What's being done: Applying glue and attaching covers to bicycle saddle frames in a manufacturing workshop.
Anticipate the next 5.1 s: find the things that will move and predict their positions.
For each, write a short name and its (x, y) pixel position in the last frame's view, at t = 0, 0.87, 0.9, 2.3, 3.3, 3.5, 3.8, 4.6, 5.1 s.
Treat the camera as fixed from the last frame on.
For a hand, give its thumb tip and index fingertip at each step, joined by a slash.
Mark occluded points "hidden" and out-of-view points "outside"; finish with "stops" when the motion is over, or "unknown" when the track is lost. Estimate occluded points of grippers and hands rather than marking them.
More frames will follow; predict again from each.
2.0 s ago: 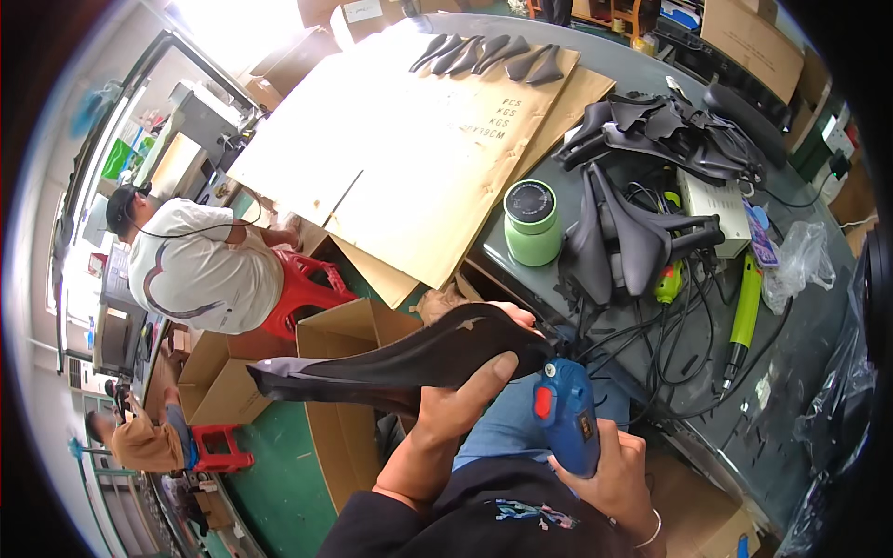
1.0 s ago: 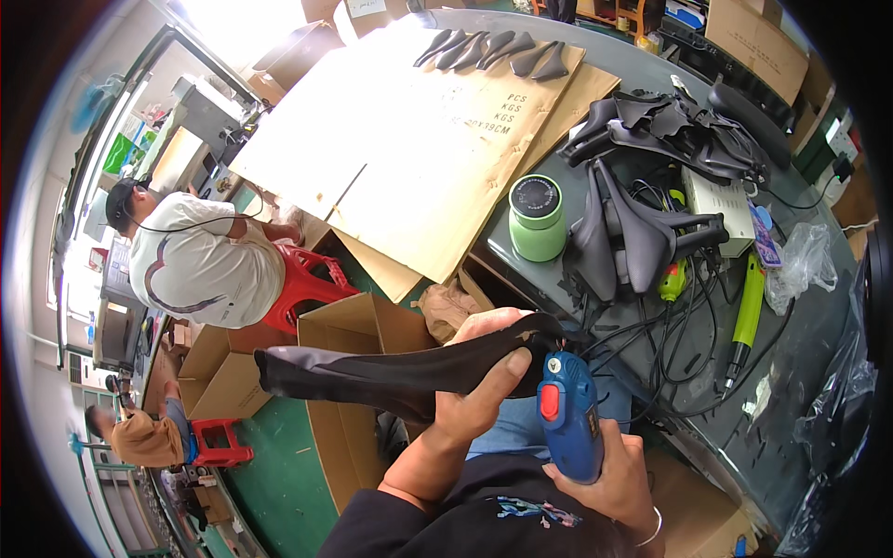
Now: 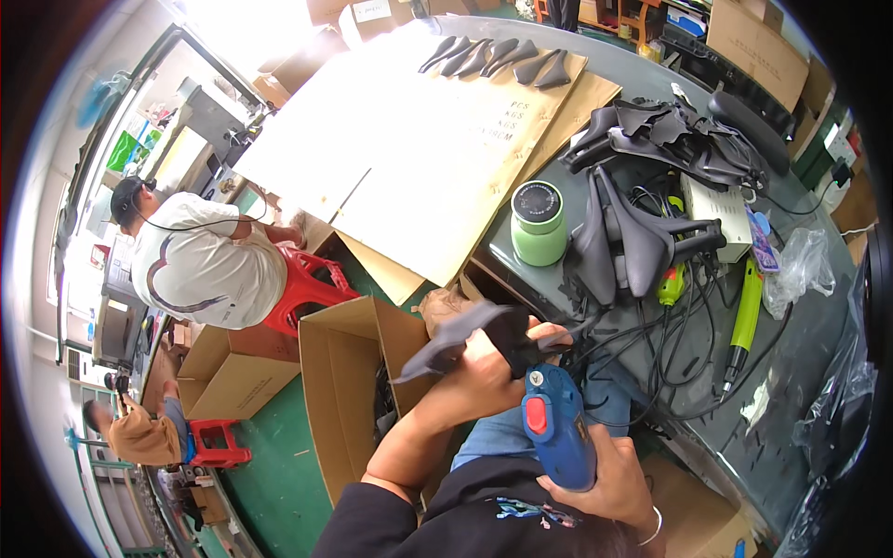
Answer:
blue electric cutter with red switch: (558, 424) (626, 404) (616, 409) (574, 415) (555, 426) (552, 426) (553, 414) (562, 410) (563, 408)
black saddle cover: (477, 339) (523, 355) (539, 348) (449, 389) (401, 312) (419, 310) (442, 315) (473, 338) (474, 352)
left hand: (550, 368)/(559, 338) (554, 450)/(585, 399) (554, 457)/(595, 392) (526, 357)/(529, 325) (515, 373)/(531, 357) (531, 388)/(558, 357) (512, 360)/(528, 309) (492, 333)/(478, 292) (510, 346)/(501, 305)
right hand: (543, 482)/(579, 443) (562, 460)/(605, 420) (557, 465)/(598, 422) (560, 467)/(592, 430) (563, 475)/(583, 438) (555, 477)/(581, 442) (547, 466)/(575, 429) stops

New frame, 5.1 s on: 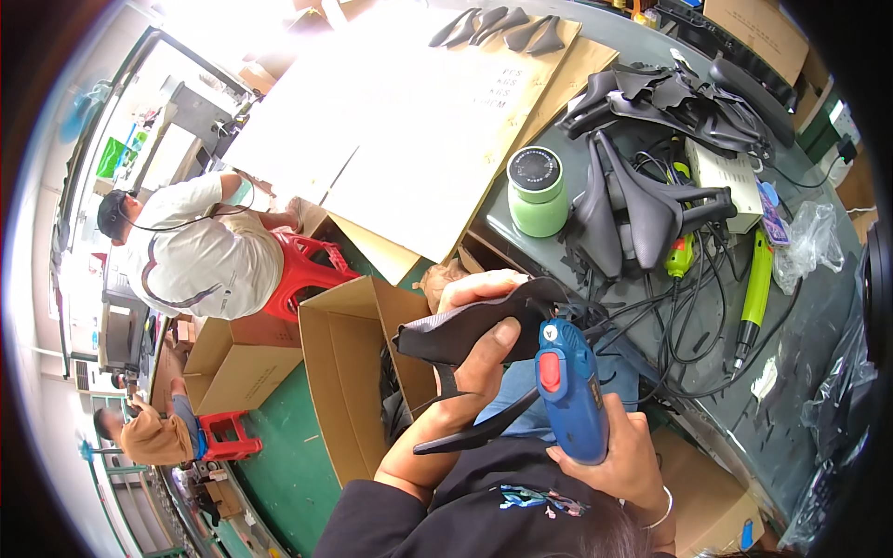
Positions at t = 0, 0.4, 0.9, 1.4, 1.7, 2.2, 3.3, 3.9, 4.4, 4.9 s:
blue electric cutter with red switch: (571, 389) (569, 387) (557, 397) (632, 330) (711, 309) (588, 381) (566, 391) (584, 378) (587, 372) (602, 372)
black saddle cover: (472, 335) (468, 326) (501, 335) (545, 414) (561, 369) (453, 308) (416, 293) (362, 313) (368, 419) hidden
left hand: (511, 327)/(500, 283) (523, 328)/(528, 291) (527, 350)/(547, 315) (565, 449)/(594, 421) (552, 458)/(590, 375) (445, 347)/(467, 304) (456, 337)/(483, 303) (352, 321)/(357, 310) (365, 418)/(369, 417) (516, 313)/(516, 312)
right hand: (551, 457)/(587, 415) (565, 438)/(597, 406) (547, 455)/(582, 416) (582, 405)/(628, 361) (634, 368)/(673, 333) (561, 434)/(600, 399) (568, 444)/(593, 402) (561, 428)/(595, 396) (563, 428)/(597, 387) (564, 424)/(604, 398)

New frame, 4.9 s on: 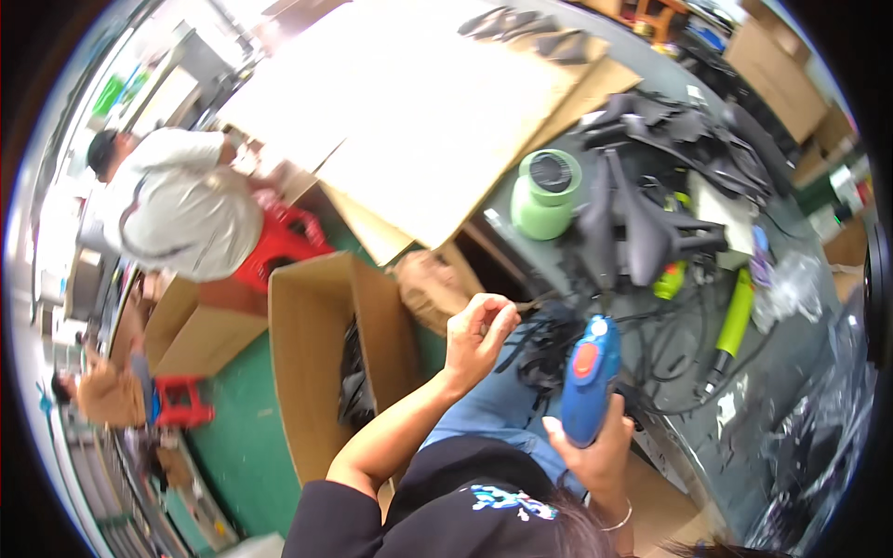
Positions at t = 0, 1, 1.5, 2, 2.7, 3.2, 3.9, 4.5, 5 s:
blue electric cutter with red switch: (590, 379) (686, 356) (718, 355) (693, 351) (576, 387) (569, 389) (682, 347) (709, 334) (708, 330)
black saddle cover: (624, 223) (651, 195) (623, 293) (584, 374) (573, 279) (587, 285) (591, 361) (567, 375) (546, 373)
left hand: (511, 309)/(510, 309) (669, 203)/(643, 181) (516, 276)/(540, 277) (586, 341)/(581, 289) (541, 321)/(524, 297) (551, 340)/(537, 313) (558, 381)/(572, 354) (584, 392)/(597, 380) (521, 368)/(589, 349)
right hand: (547, 425)/(588, 404) (636, 384)/(665, 377) (651, 371)/(692, 356) (639, 401)/(675, 360) (542, 437)/(590, 410) (539, 438)/(584, 412) (606, 399)/(649, 376) (636, 395)/(651, 370) (653, 372)/(668, 342)

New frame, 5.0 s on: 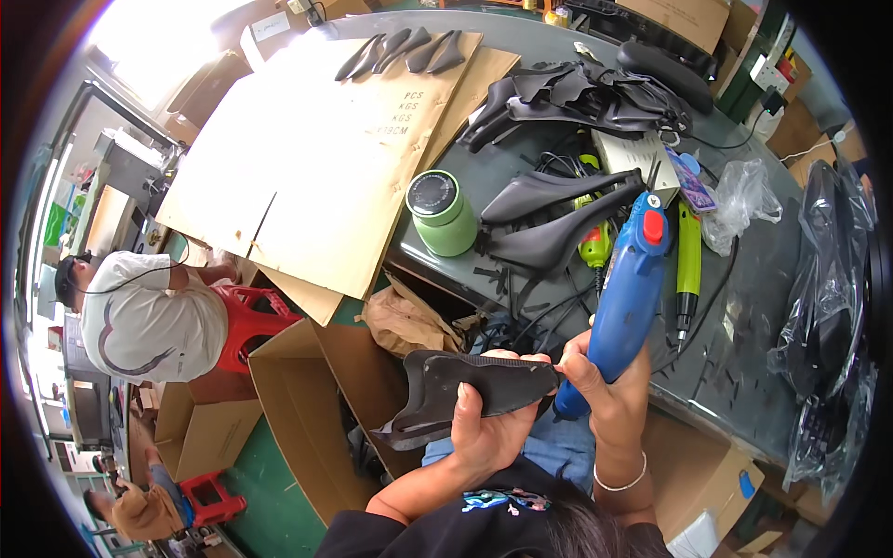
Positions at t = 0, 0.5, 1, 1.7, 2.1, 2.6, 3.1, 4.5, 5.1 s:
blue electric cutter with red switch: (628, 290) (645, 304) (515, 396) (507, 404) (520, 399) (516, 403) (515, 407) (506, 411) (505, 423)
black saddle cover: (467, 391) (462, 396) (381, 382) (378, 402) (346, 373) (334, 374) (337, 391) (350, 317) (402, 363)
left hand: (439, 394)/(503, 355) (471, 399)/(511, 351) (369, 398)/(400, 321) (387, 406)/(408, 333) (372, 361)/(414, 310) (407, 366)/(427, 314) (414, 368)/(398, 318) (443, 372)/(458, 337) (487, 365)/(495, 333)
right hand: (572, 357)/(592, 317) (554, 360)/(610, 318) (501, 450)/(533, 407) (498, 459)/(527, 417) (514, 448)/(542, 411) (521, 452)/(542, 414) (516, 456)/(539, 419) (515, 462)/(537, 420) (505, 490)/(526, 437)

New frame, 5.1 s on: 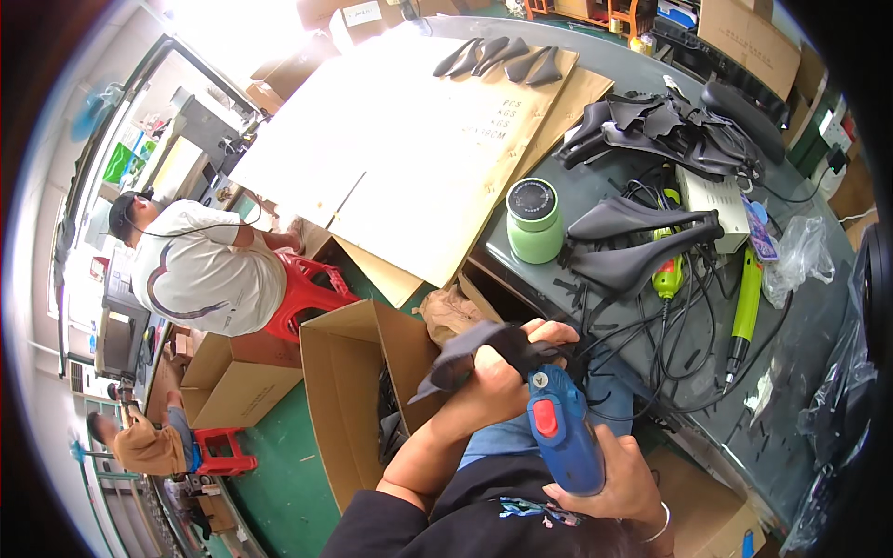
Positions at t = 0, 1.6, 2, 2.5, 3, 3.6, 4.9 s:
blue electric cutter with red switch: (564, 428) (576, 411) (572, 415) (580, 415) (566, 423) (555, 420) (573, 407)
black saddle cover: (477, 354) (452, 387) (445, 393) (407, 354) (385, 310) (440, 317) (484, 352)
left hand: (557, 370)/(571, 341) (502, 351)/(494, 312) (522, 366)/(515, 331) (515, 366)/(527, 340) (512, 375)/(528, 350) (539, 376)/(558, 349) (513, 346)/(504, 310)
right hand: (548, 493)/(580, 445) (562, 462)/(596, 425) (561, 465)/(592, 429) (571, 467)/(599, 431) (577, 470)/(595, 433) (554, 473)/(582, 438) (556, 466)/(591, 433)

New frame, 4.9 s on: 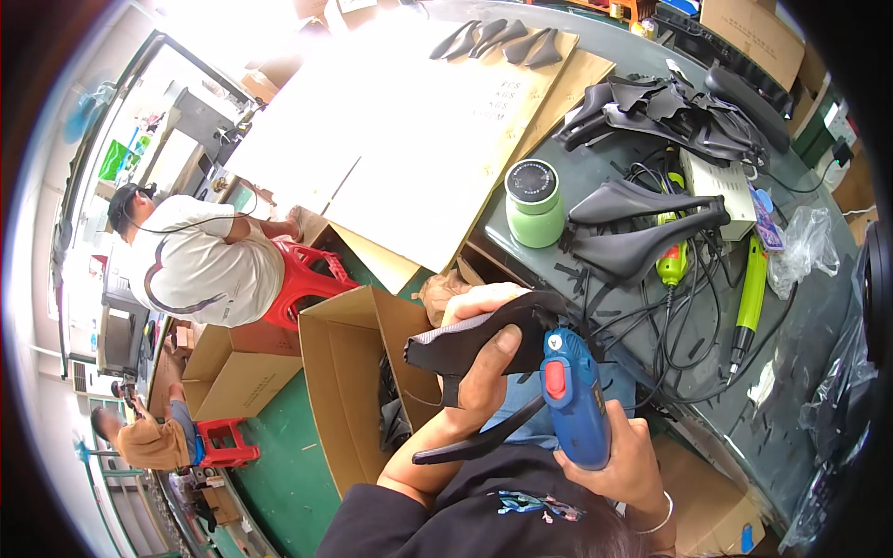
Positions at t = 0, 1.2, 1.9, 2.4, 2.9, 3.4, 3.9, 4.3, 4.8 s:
blue electric cutter with red switch: (575, 398) (632, 360) (665, 347) (588, 392) (587, 391) (569, 395) (605, 374) (601, 371) (624, 369)
black saddle cover: (481, 342) (532, 404) (508, 330) (457, 321) (434, 303) (420, 293) (375, 320) (350, 419) hidden
left hand: (511, 336)/(502, 298) (554, 427)/(576, 388) (505, 359)/(525, 321) (461, 367)/(473, 323) (461, 340)/(485, 306) (482, 343)/(498, 310) (350, 327)/(359, 319) (378, 398)/(382, 395) (587, 300)/(587, 294)
right hand: (557, 459)/(593, 425) (583, 428)/(620, 388) (602, 400)/(649, 375) (560, 446)/(598, 413) (571, 445)/(604, 409) (570, 448)/(596, 409) (572, 434)/(616, 386) (580, 426)/(603, 391) (582, 421)/(617, 397)

